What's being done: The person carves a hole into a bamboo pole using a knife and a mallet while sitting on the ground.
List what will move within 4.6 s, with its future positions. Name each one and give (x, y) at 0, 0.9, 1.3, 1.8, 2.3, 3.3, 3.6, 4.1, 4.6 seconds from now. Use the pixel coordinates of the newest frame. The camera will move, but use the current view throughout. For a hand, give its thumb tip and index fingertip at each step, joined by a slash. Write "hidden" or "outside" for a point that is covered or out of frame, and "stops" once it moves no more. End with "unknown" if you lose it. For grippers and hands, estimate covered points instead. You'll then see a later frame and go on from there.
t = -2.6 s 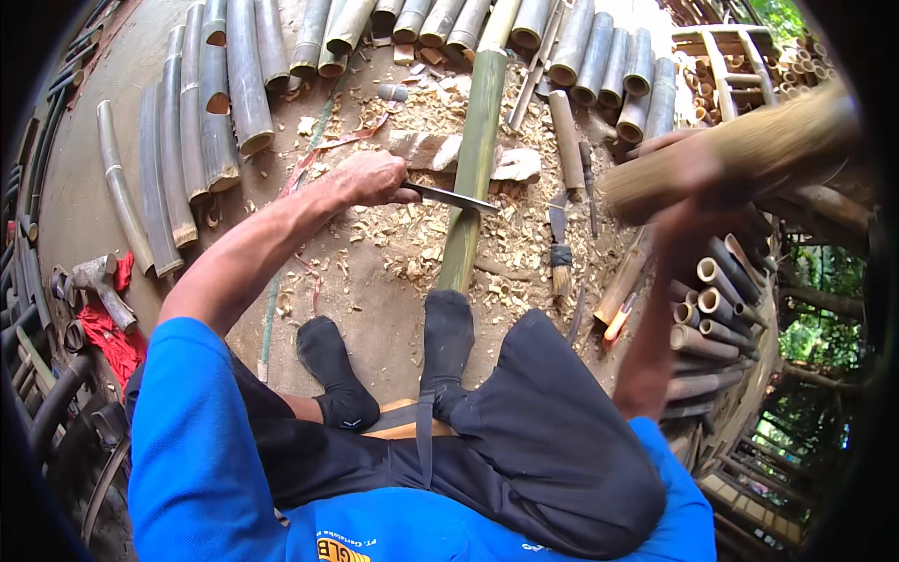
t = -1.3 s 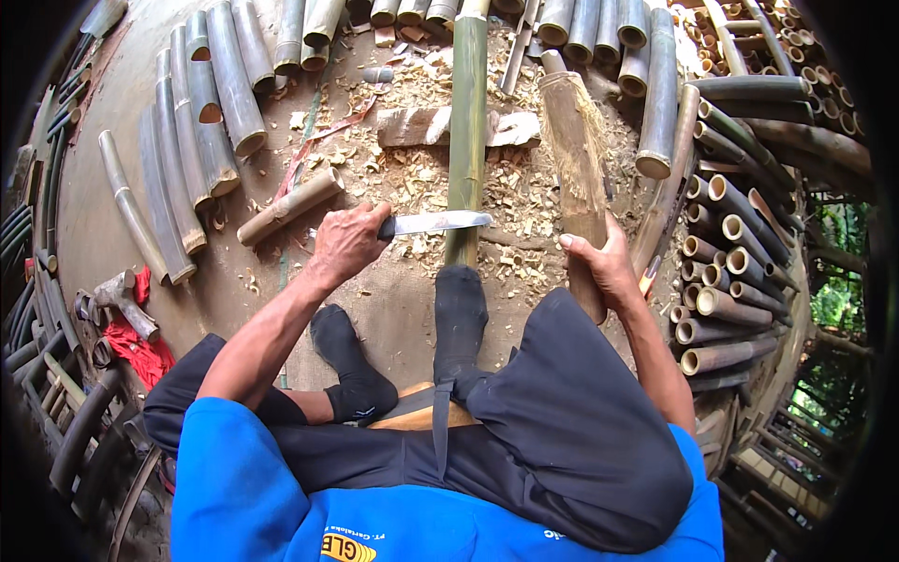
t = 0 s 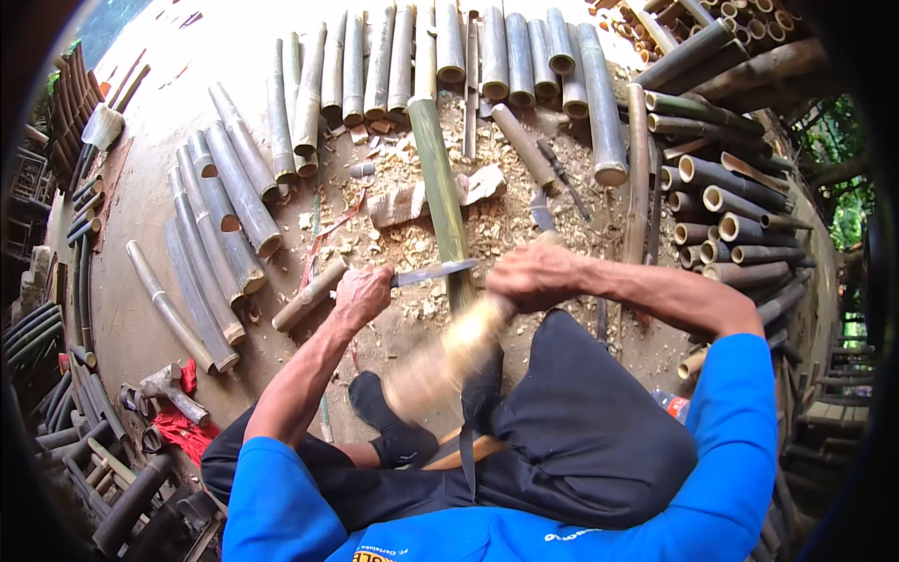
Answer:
frayed wooden club mallet: (466, 334) (501, 339) (474, 230) (546, 184) (488, 226) (477, 186) (460, 214) (510, 196) (502, 213)
long straight knife with black handle: (406, 278) (416, 268) (409, 263) (421, 237) (419, 237) (428, 237) (426, 236) (421, 250) (417, 278)
left hand: (384, 279)/(385, 280) (387, 270)/(387, 273) (407, 262)/(399, 268) (416, 245)/(399, 248) (418, 246)/(394, 249) (425, 246)/(396, 250) (423, 243)/(391, 249) (403, 252)/(389, 255) (403, 287)/(393, 279)
right hand: (512, 275)/(505, 264) (509, 263)/(502, 254) (533, 263)/(528, 223) (543, 234)/(554, 203) (523, 262)/(533, 225) (505, 224)/(509, 188) (481, 244)/(488, 202) (518, 224)/(516, 193) (509, 253)/(515, 201)

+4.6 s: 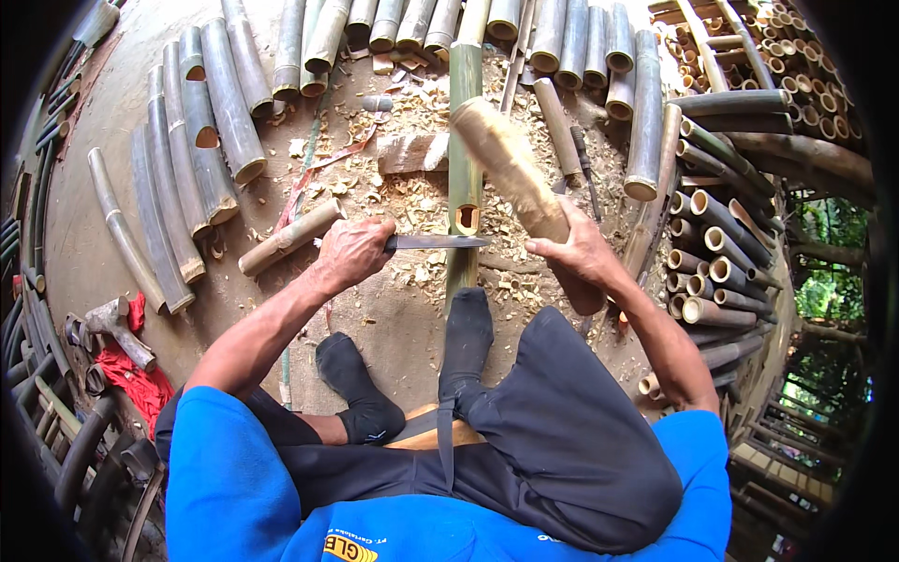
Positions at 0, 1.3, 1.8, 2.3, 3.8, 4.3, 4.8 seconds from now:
frayed wooden club mallet: (530, 200) (477, 316) (481, 256) (520, 132) (549, 227) (510, 232) (609, 152)
long straight knife with black handle: (409, 242) (403, 234) (402, 230) (413, 212) (349, 157) (309, 156) (296, 160)
left hand: (392, 248)/(382, 237) (375, 229)/(373, 229) (374, 225)/(371, 225) (405, 223)/(373, 221) (341, 186)/(332, 188) (306, 180)/(286, 155) (365, 257)/(357, 243)
right hand: (528, 244)/(544, 190) (505, 279)/(500, 267) (512, 250)/(512, 231) (548, 205)/(554, 162) (532, 279)/(549, 251) (495, 271)/(511, 247) (589, 210)/(595, 190)

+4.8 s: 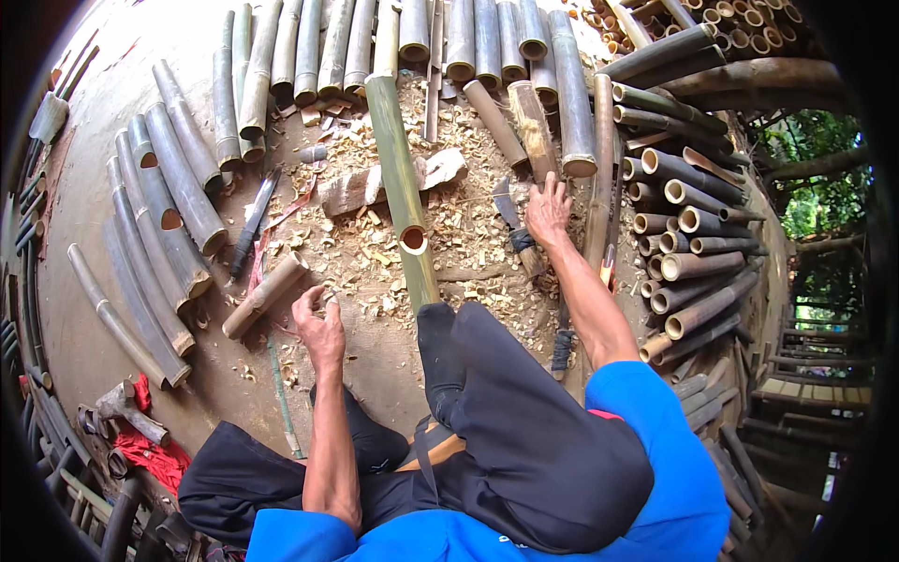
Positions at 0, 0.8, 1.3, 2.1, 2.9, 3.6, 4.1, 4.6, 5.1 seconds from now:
curved carving knife with black-wrapped wooden handle: (518, 236) (507, 248) (456, 273) (465, 205) (386, 329) (405, 317) (434, 318) (365, 295) (369, 288)
left hand: (330, 300)/(320, 289) (396, 256)/(386, 235) (473, 289)/(495, 265) (475, 219)/(434, 172) (378, 360)/(358, 330) (389, 344)/(375, 330) (449, 342)/(420, 336) (367, 324)/(340, 317) (364, 310)/(347, 306)
right hand: (535, 199)/(536, 178) (498, 236)/(481, 223) (456, 279)/(454, 265) (449, 217)/(441, 205) (415, 269)/(393, 293) (417, 269)/(408, 290) (421, 265)/(417, 283) (393, 249)/(382, 257) (393, 249)/(384, 256)

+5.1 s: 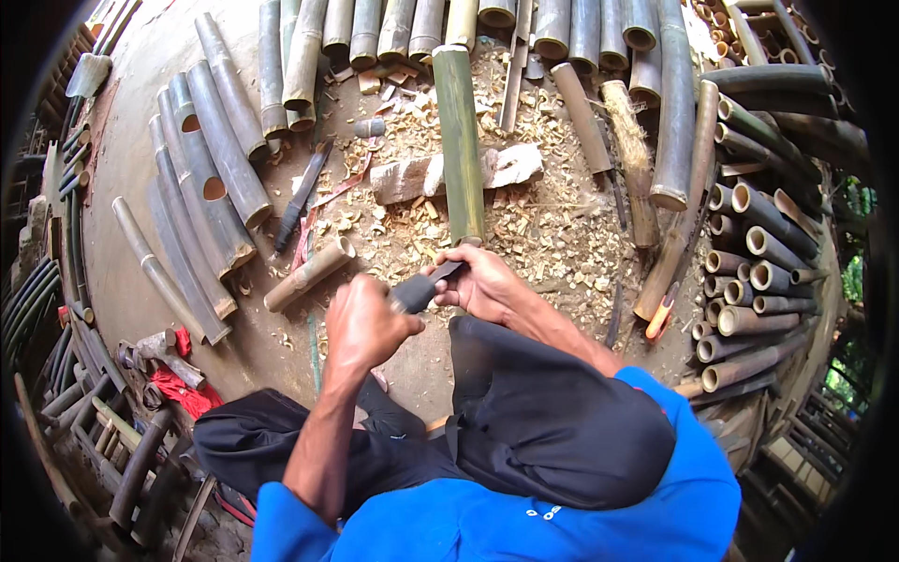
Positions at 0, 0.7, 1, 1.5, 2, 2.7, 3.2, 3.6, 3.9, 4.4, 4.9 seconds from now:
curved carving knife with black-wrapped wooden handle: (417, 289) (440, 324) (449, 338) (427, 268) (443, 294) (473, 323) (451, 255) (405, 281) (443, 263) (571, 265) (549, 368)
left hand: (407, 320)/(389, 312) (455, 279)/(454, 281) (422, 370)/(416, 358) (385, 287)/(379, 277) (404, 319)/(401, 315) (485, 356)/(465, 342) (410, 243)/(409, 246) (391, 309)/(381, 298) (420, 282)/(417, 278) (461, 345)/(454, 331) (490, 405)/(481, 325)
right hand: (449, 252)/(438, 259) (473, 245)/(453, 245) (472, 300)/(458, 311) (456, 258)/(446, 264) (464, 269)/(442, 283) (474, 277)/(473, 295) (459, 239)/(442, 237) (434, 256)/(424, 264) (448, 249)/(426, 249) (575, 270)/(597, 250) (669, 443)/(646, 433)

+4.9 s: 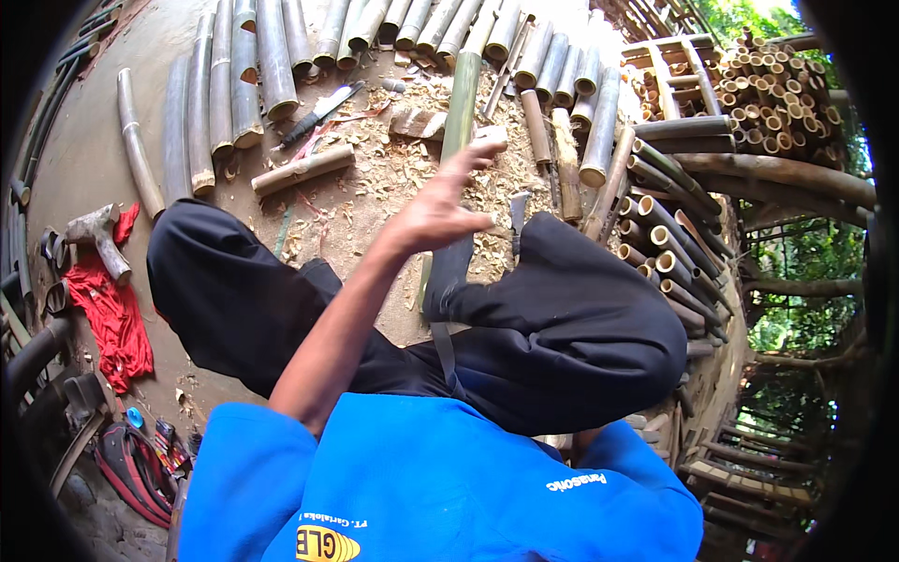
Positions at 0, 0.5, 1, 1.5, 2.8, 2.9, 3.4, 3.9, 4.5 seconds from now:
curved carving knife with black-wrapped wooden handle: (518, 225) (518, 225) (518, 225) (530, 193) (496, 97) (491, 86) (491, 109) (490, 114) (472, 181)
left hand: (495, 222)/(501, 146) (504, 286)/(506, 286) (436, 342)/(436, 320) (518, 196)/(553, 168) (502, 175)/(526, 145) (495, 165)/(509, 125) (509, 183)/(503, 127) (508, 187)/(509, 137) (490, 223)/(506, 203)
right hand: (631, 270)/(611, 264) (638, 267)/(617, 264) (525, 222)/(530, 222) (514, 225)/(506, 222) (491, 186)/(496, 179) (485, 170)/(481, 158) (494, 191)/(485, 176) (489, 197)/(480, 183) (472, 232)/(473, 217)

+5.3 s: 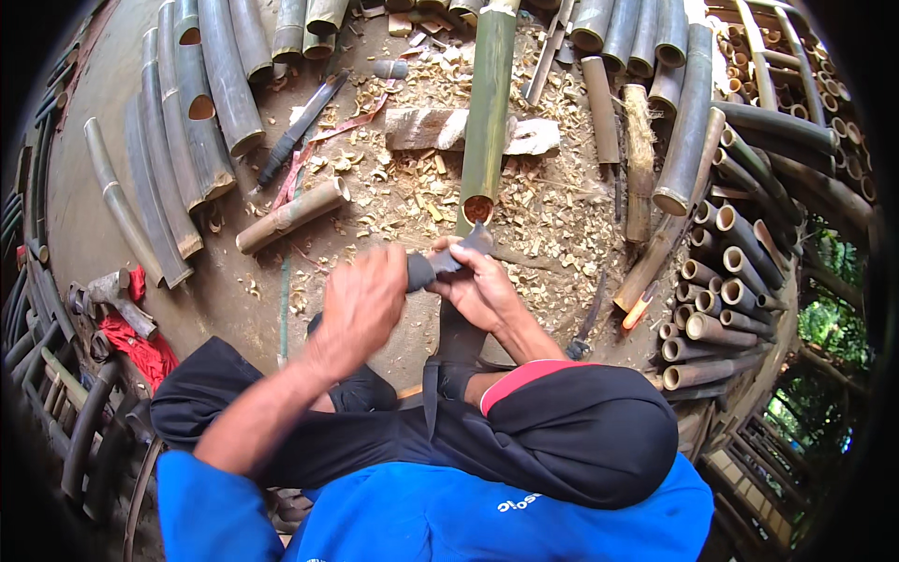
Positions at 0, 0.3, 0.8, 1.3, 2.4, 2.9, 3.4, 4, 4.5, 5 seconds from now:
curved carving knife with black-wrapped wooden handle: (420, 270) (412, 199) (443, 278) (466, 288) (461, 226) (514, 270) (550, 203) (537, 259) (534, 272) (557, 223)
left hand: (393, 287)/(391, 265) (362, 229)/(371, 207) (417, 290)/(413, 278) (457, 316)/(436, 300) (410, 203)/(407, 205) (519, 294)/(560, 269) (547, 223)/(579, 169) (550, 268)/(576, 198) (379, 176)/(372, 120) (292, 229)/(304, 239)
right hand: (458, 246)/(437, 246) (446, 204)/(431, 208) (467, 246)/(453, 257) (472, 238)/(463, 260) (462, 198)/(441, 199) (490, 268)/(493, 252) (532, 203)/(534, 185) (531, 272)/(514, 239) (513, 255)/(524, 252) (529, 212)/(552, 187)

